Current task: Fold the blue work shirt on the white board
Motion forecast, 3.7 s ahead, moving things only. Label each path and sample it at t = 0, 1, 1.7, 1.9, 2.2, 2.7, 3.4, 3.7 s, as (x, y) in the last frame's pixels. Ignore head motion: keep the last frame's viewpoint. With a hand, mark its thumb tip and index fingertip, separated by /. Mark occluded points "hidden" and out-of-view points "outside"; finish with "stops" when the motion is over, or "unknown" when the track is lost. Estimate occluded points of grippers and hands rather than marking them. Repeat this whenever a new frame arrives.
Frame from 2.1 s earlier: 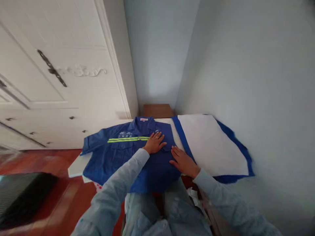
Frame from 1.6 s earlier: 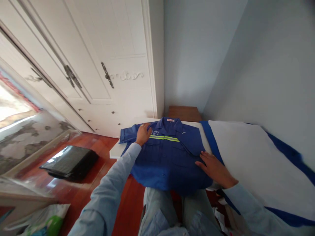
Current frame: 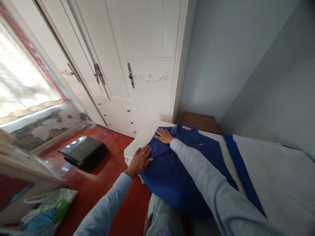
left hand: (152, 159)/(152, 149) (156, 154)/(152, 143) (156, 151)/(150, 142) (156, 150)/(151, 141) (156, 149)/(151, 141) (152, 153)/(147, 142) (144, 169)/(137, 161) (138, 168)/(135, 166)
right hand: (155, 137)/(156, 131) (156, 135)/(157, 130) (159, 135)/(160, 128) (165, 144)/(164, 135) (195, 159)/(190, 148) (204, 155)/(200, 146) (196, 206)/(190, 186) (230, 225)/(224, 203)

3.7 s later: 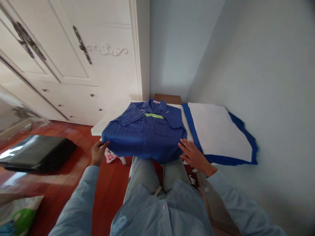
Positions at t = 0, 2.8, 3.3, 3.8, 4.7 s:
blue work shirt: (148, 130) (148, 135) (147, 136) (147, 135) (147, 141)
left hand: (108, 142)/(106, 142) (115, 160)/(115, 159) (113, 167)/(111, 164) (104, 164)/(106, 153) unknown

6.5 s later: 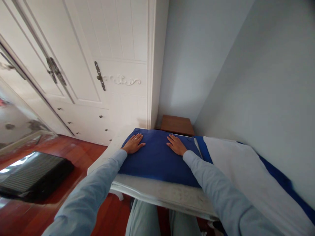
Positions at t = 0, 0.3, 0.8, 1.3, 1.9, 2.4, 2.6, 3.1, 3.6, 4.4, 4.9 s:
blue work shirt: (158, 155) (158, 155) (158, 155) (158, 155) (158, 155) (148, 159) (145, 159) (145, 160) (177, 177) outside (253, 189)
left hand: (145, 143)/(143, 136) (135, 143)/(132, 136) (139, 170)/(141, 156) (113, 176)/(108, 166) (135, 172)/(136, 170) (116, 173)/(115, 174) (108, 177)/(106, 177) (100, 159)/(99, 158) unknown
right hand: (167, 143)/(167, 137) (179, 146)/(180, 139) (180, 189)/(177, 171) (199, 214)/(195, 189) (169, 224)/(163, 206) (191, 193)/(189, 190) (205, 187)/(198, 186) (183, 141)/(179, 148) unknown

